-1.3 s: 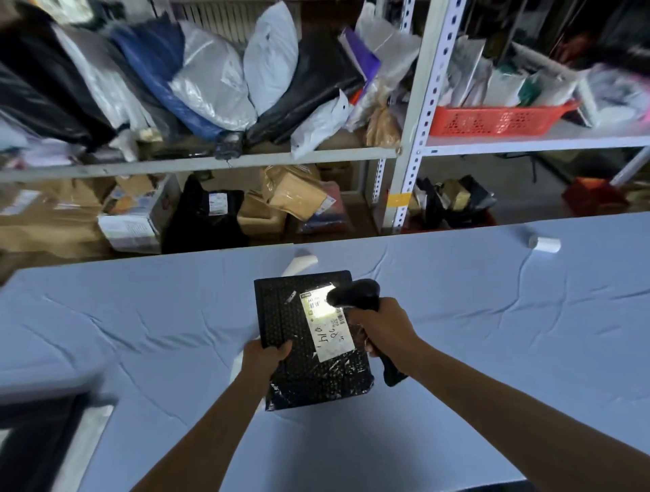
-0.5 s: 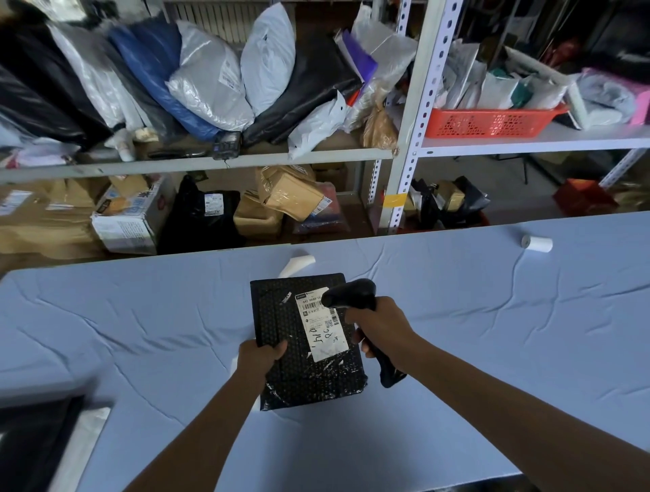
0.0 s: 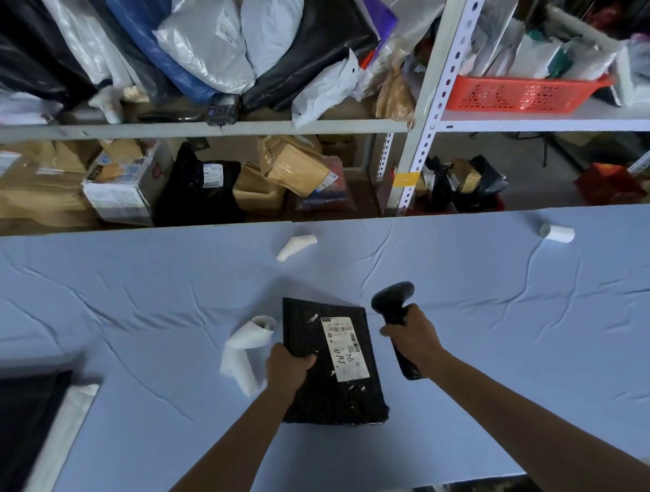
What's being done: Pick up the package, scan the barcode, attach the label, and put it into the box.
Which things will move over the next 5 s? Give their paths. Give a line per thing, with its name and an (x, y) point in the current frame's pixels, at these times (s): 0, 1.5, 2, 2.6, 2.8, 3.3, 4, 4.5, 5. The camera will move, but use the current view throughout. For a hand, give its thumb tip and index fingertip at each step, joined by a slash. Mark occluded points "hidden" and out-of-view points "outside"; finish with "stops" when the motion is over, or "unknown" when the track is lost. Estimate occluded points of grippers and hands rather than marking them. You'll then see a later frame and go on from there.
black handheld barcode scanner: (400, 329) (397, 351) stops
white label roll with trailing backing paper: (254, 335) (289, 288) (294, 299) (283, 332) (285, 322) (247, 323) (252, 331) stops
white return sticker: hidden (288, 274) (296, 286) (311, 328) (314, 292) (340, 320) (320, 299) (342, 316) (339, 359)
left hand: (318, 358)/(296, 356) (291, 304)/(280, 269) (296, 310)/(296, 288) (306, 314)/(268, 338) (298, 327)/(286, 322) (259, 323)/(242, 312) (322, 281)/(319, 293) (332, 307)/(329, 312) (333, 351)/(324, 358)
right hand: (383, 327)/(397, 318) (297, 271)/(298, 269) (295, 271)/(297, 269) (309, 288)/(308, 299) (313, 266)/(320, 292) (349, 300)/(353, 318) (348, 324)/(328, 295) (353, 321)/(366, 309) (352, 361)/(354, 353)

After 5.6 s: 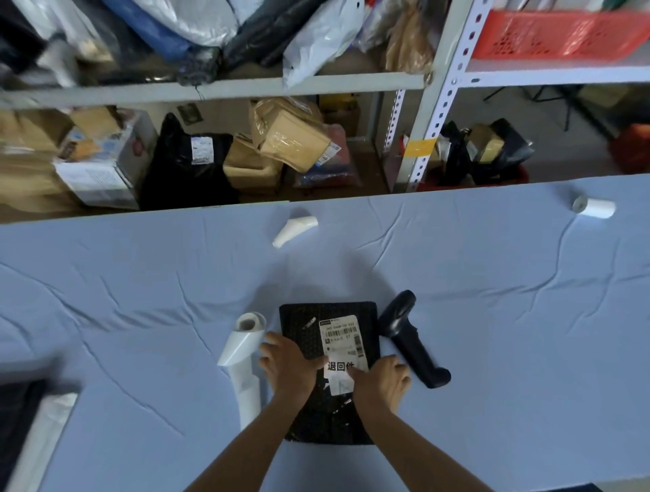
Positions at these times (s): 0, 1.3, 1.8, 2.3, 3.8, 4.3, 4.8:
black bubble mailer: (331, 371) outside outside outside outside hidden hidden
white return sticker: (342, 366) outside outside outside hidden hidden hidden
left hand: (329, 352)/(277, 335) outside outside outside outside outside outside
right hand: (353, 365)/(387, 361) outside outside outside outside outside outside

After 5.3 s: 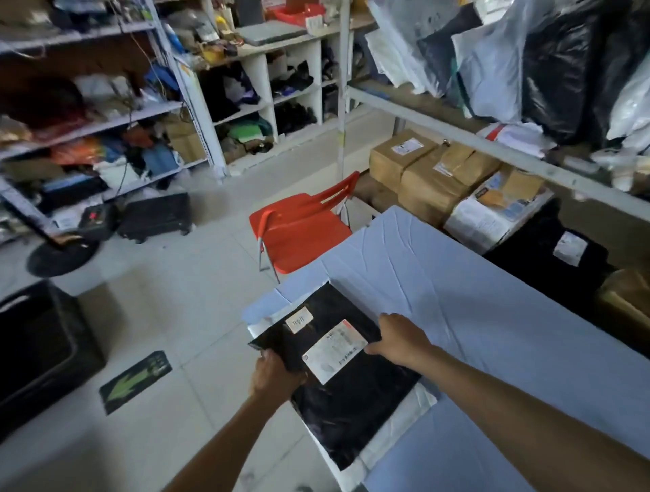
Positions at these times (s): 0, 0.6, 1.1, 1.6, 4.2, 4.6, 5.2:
black plastic mailer bag: (337, 370) (343, 366) (408, 323) outside hidden hidden outside
left hand: (305, 374)/(276, 361) (303, 371)/(299, 370) (354, 316)/(344, 322) outside unknown
right hand: (363, 347)/(380, 334) (372, 348)/(383, 338) (447, 326)/(456, 320) outside outside outside outside

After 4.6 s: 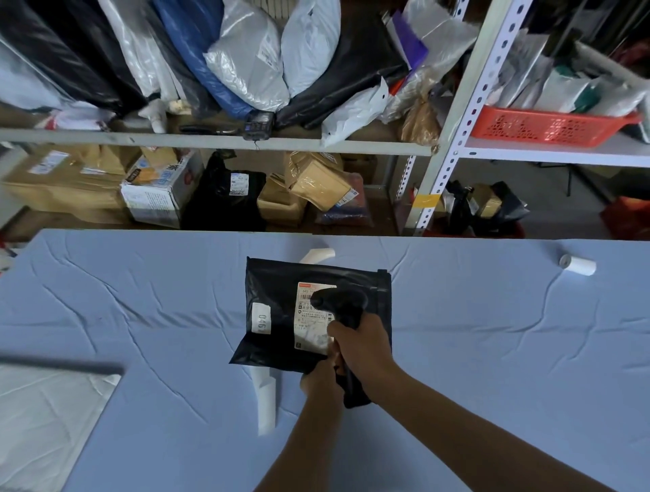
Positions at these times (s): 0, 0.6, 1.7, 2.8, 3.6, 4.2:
black handheld barcode scanner: (347, 337) (408, 323) (425, 358) (434, 370) stops
white label roll with trailing backing paper: (263, 377) (263, 377) (272, 335) (335, 269) (350, 291) (255, 288)
black plastic mailer bag: hidden (349, 356) (338, 374) stops
white return sticker: hidden hidden hidden (336, 255) (368, 312) (378, 275)
right hand: (332, 330)/(333, 335) (395, 321)/(403, 320) (412, 370)/(424, 346) (353, 284)/(348, 255) (374, 265)/(355, 267) (381, 259)/(376, 269)

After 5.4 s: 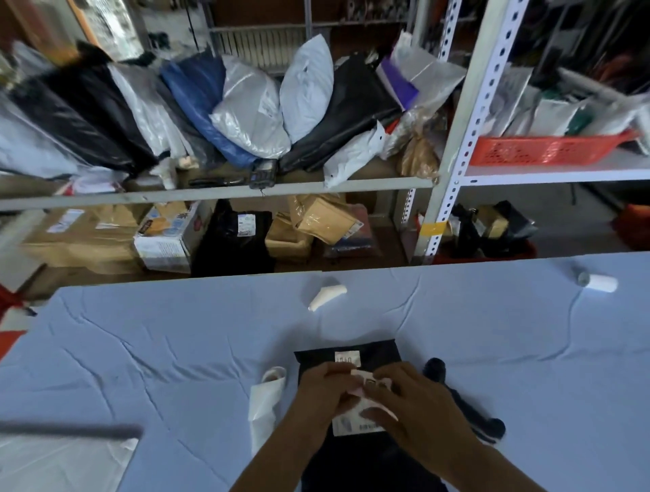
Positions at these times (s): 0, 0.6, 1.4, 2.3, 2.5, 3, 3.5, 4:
black plastic mailer bag: (361, 424) (361, 424) (359, 422) (402, 348) (417, 336) (605, 452) outside outside
white return sticker: (370, 383) (358, 402) (349, 406) (386, 321) (401, 312) (612, 420) outside outside
left hand: (359, 386)/(357, 372) (348, 398)/(342, 394) (323, 423)/(301, 413) (348, 336)/(342, 342) (366, 323)/(356, 324) (544, 400)/(528, 393) outside outside
right hand: (363, 410)/(362, 392) (366, 405)/(374, 393) (385, 428)/(408, 416) (446, 350)/(463, 351) (463, 341)/(482, 342) outside unknown

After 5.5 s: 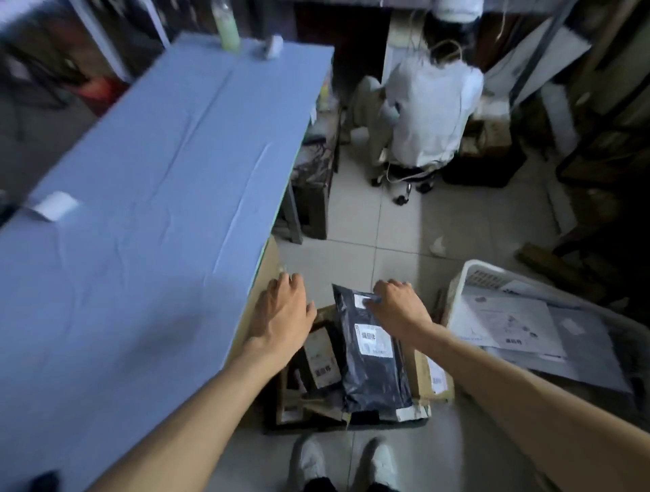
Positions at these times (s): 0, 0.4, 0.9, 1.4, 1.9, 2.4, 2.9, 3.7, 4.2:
left hand: (313, 294)/(300, 281) outside unknown
right hand: (366, 296)/(375, 293) outside unknown

